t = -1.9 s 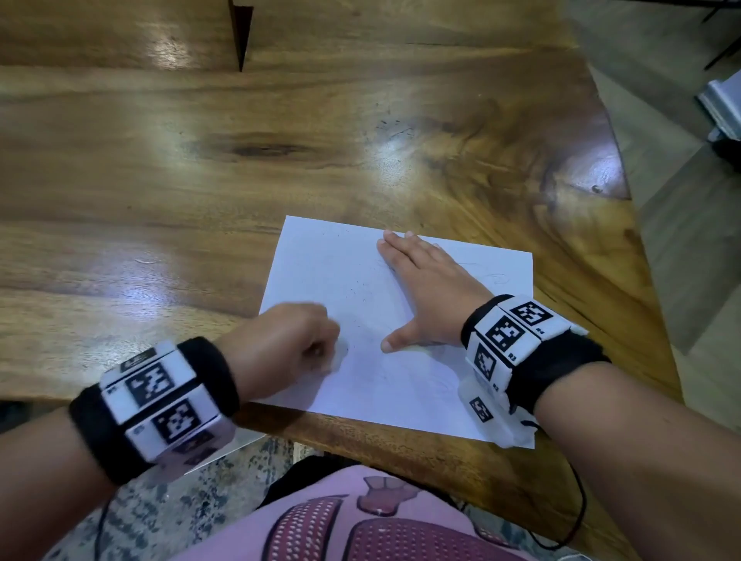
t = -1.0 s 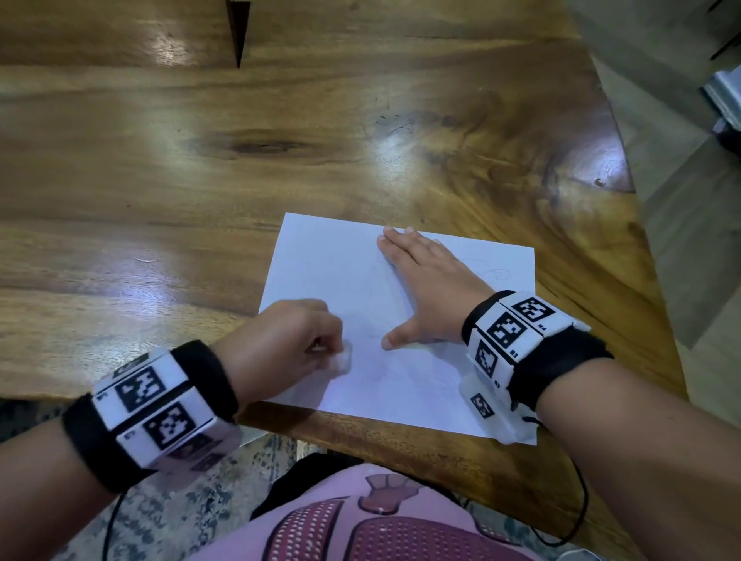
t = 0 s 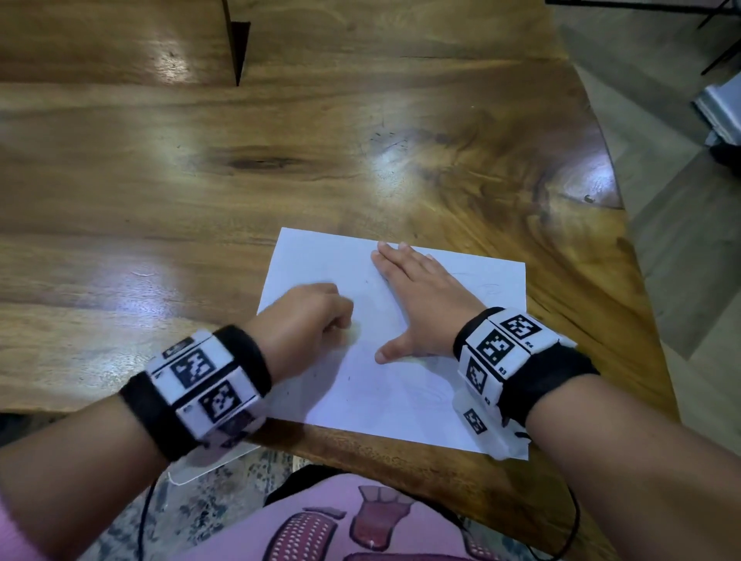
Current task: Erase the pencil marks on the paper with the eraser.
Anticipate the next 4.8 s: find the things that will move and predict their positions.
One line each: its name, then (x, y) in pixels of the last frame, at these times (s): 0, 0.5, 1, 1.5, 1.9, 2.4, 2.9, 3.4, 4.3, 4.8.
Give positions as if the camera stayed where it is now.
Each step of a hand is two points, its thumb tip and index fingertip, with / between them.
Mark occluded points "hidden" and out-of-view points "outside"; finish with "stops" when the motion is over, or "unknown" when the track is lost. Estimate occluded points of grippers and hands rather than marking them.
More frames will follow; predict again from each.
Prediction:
small white eraser: (345, 335) (354, 387) (351, 371) (369, 251) (364, 249) (364, 276) (377, 259) (377, 288) (383, 290) (391, 261)
left hand: (344, 331)/(338, 335) (342, 381)/(342, 392) (351, 367)/(343, 373) (374, 250)/(367, 243) (371, 251)/(364, 245) (371, 274)/(362, 266) (380, 257)/(375, 255) (381, 284)/(375, 279) (385, 289)/(380, 284) (392, 254)/(390, 252)
right hand: (369, 356)/(372, 244) (370, 354)/(373, 243) (372, 354)/(372, 246) (400, 347)/(392, 246) (391, 343)/(388, 245) (391, 343)/(388, 245) (391, 343)/(389, 246) (391, 343)/(390, 245) (417, 344)/(401, 245) (417, 344)/(401, 245)

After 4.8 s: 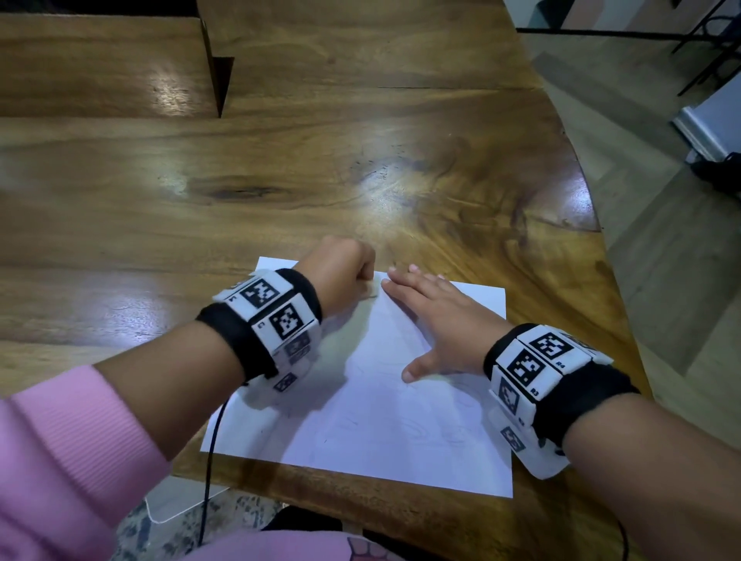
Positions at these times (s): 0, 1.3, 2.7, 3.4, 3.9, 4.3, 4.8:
small white eraser: (369, 289) (376, 321) (355, 335) (352, 348) (358, 355) (361, 365) (344, 443)
left hand: (370, 283)/(368, 280) (380, 314)/(372, 314) (360, 329)/(348, 330) (356, 342)/(349, 348) (358, 345)/(351, 353) (364, 354)/(350, 363) (331, 437)/(339, 449)

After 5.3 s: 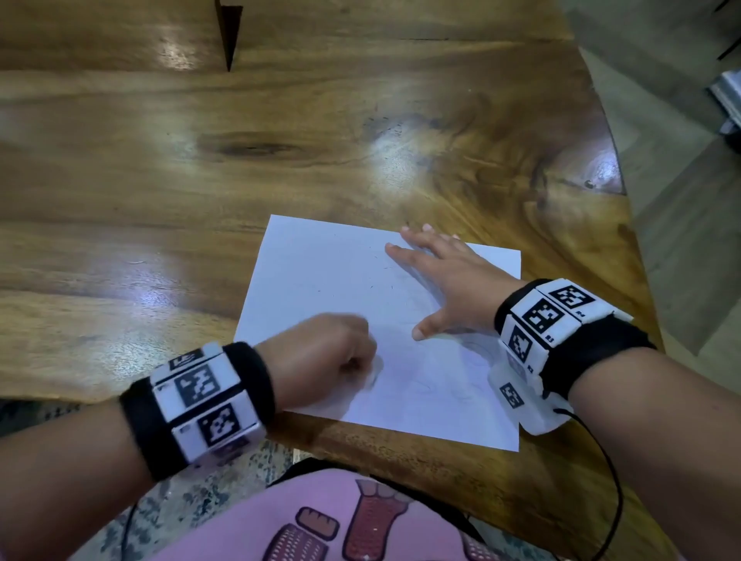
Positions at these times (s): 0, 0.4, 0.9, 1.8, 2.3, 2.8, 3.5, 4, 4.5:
small white eraser: (369, 375) (357, 348) (357, 362) (363, 395) (366, 424) (386, 357) (359, 397) (398, 253) (398, 262)
left hand: (359, 370)/(359, 381) (347, 355)/(346, 360) (354, 361)/(345, 366) (356, 390)/(354, 397) (360, 418)/(357, 429) (380, 361)/(381, 369) (356, 389)/(352, 394) (408, 250)/(398, 242) (400, 257)/(396, 251)
right hand: (407, 334)/(385, 240) (407, 333)/(385, 240) (407, 334)/(385, 239) (408, 333)/(384, 239) (408, 334)/(386, 239) (408, 333)/(386, 239) (407, 333)/(389, 237) (434, 335)/(418, 243) (436, 334)/(419, 244)

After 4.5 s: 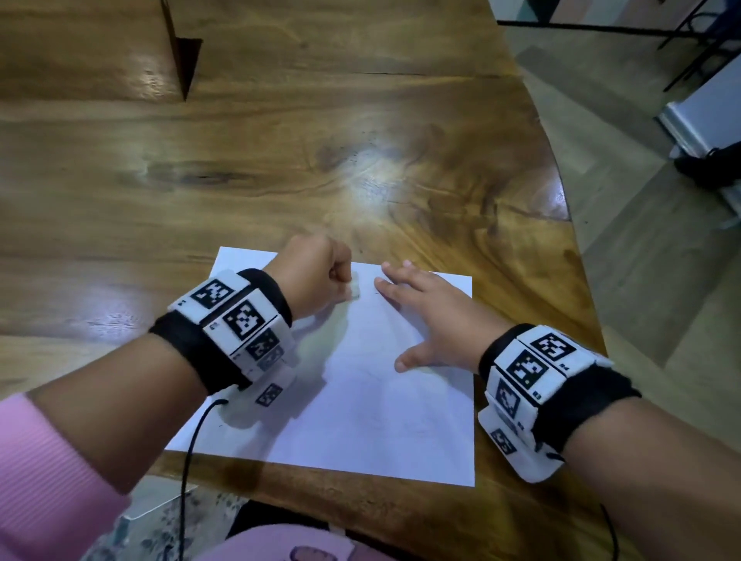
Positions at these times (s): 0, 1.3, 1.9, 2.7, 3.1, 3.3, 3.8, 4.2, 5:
small white eraser: (350, 291) (361, 297) (370, 281) (363, 325) (358, 326) (352, 289) (344, 327) (346, 356) (333, 384)
left hand: (352, 286)/(347, 281) (363, 291)/(361, 294) (374, 282)/(366, 279) (363, 324)/(358, 323) (364, 326)/(351, 323) (358, 292)/(349, 287) (344, 327)/(335, 327) (340, 353)/(338, 353) (330, 378)/(328, 378)
right hand: (389, 365)/(372, 273) (391, 367)/(374, 273) (393, 368)/(386, 269) (394, 369)/(387, 271) (392, 370)/(387, 271) (391, 372)/(383, 273) stops

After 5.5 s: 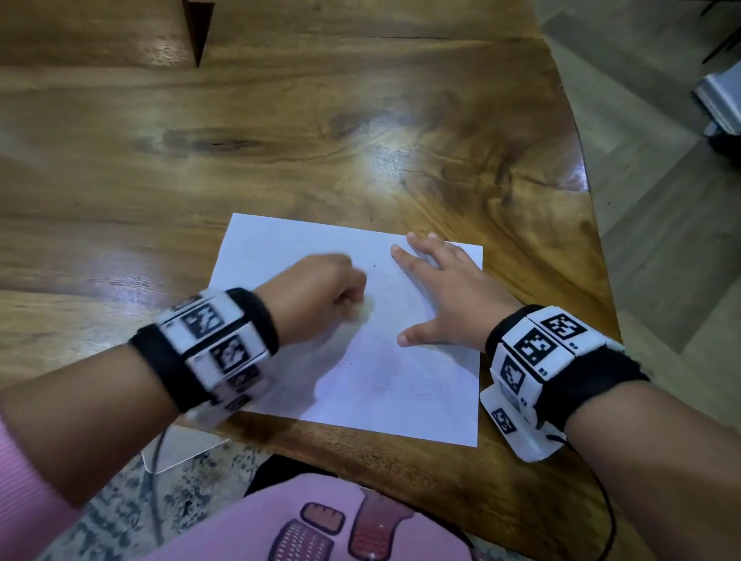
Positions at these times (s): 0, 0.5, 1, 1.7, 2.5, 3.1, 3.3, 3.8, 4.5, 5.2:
small white eraser: (355, 311) (371, 311) (359, 317) (359, 311) (371, 347) (340, 408) (363, 351) (339, 412) (363, 391) (392, 257)
left hand: (355, 308)/(351, 311) (371, 304)/(363, 307) (368, 312)/(351, 311) (362, 306)/(352, 304) (369, 345)/(357, 345) (337, 404)/(333, 411) (356, 348)/(350, 354) (338, 402)/(335, 406) (365, 385)/(353, 394) (391, 259)/(388, 253)
right hand: (392, 340)/(389, 241) (393, 340)/(389, 241) (394, 339)/(390, 241) (393, 339)/(392, 241) (393, 338)/(391, 241) (394, 338)/(390, 241) (393, 339)/(391, 240) (394, 338)/(392, 240) (393, 338)/(391, 239) (405, 339)/(410, 238)

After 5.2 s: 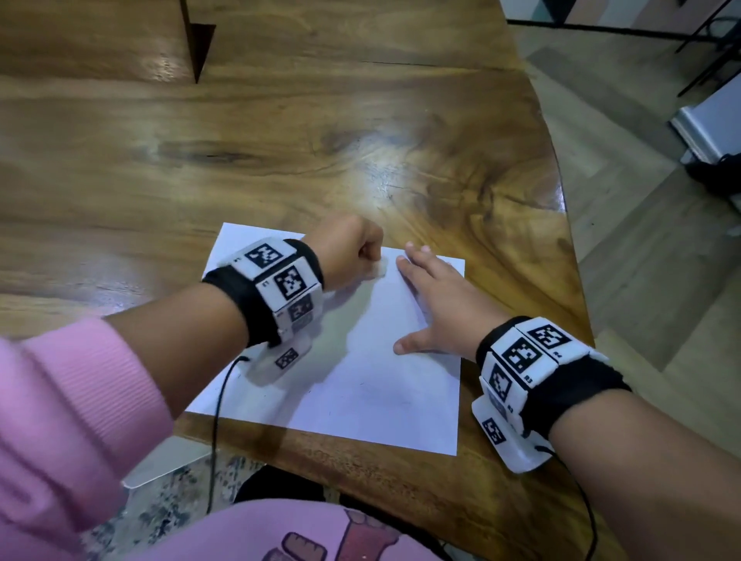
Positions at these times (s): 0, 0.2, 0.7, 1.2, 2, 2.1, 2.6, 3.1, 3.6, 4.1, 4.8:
small white eraser: (377, 268) (376, 255) (370, 282) (369, 317) (371, 286) (376, 261) (390, 268) (370, 317) (363, 303) (354, 305) (381, 300)
left hand: (377, 270)/(373, 264) (379, 259)/(376, 255) (371, 277)/(368, 273) (372, 313)/(368, 305) (373, 284)/(370, 278) (378, 261)/(373, 254) (392, 268)/(387, 263) (372, 310)/(371, 305) (362, 302)/(360, 300) (358, 302)/(348, 301) (379, 300)/(377, 297)

